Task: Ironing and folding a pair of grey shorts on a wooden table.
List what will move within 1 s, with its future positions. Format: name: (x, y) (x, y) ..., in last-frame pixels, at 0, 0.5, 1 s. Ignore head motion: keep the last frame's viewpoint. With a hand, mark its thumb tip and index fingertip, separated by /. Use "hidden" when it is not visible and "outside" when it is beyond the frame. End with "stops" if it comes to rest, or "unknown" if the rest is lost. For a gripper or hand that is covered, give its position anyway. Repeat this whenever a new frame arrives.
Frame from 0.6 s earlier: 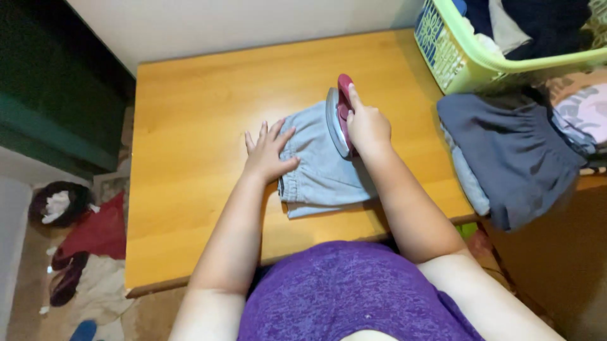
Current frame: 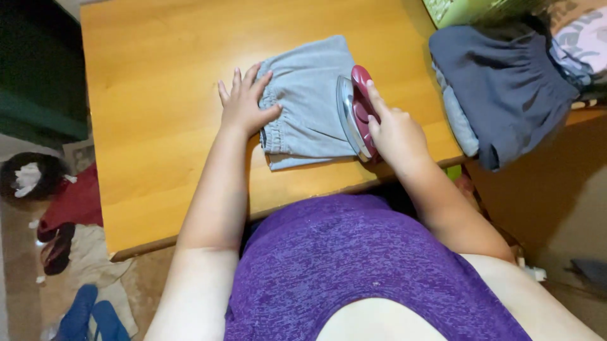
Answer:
red clothes iron: (358, 114) (376, 110) (399, 77)
light grey shorts: (308, 104) (308, 104) (258, 107)
left hand: (281, 110)/(270, 75) (276, 111)/(266, 72) (209, 100)/(177, 86)
right hand: (369, 119)/(370, 83) (392, 112)/(396, 76) (398, 75)/(417, 38)

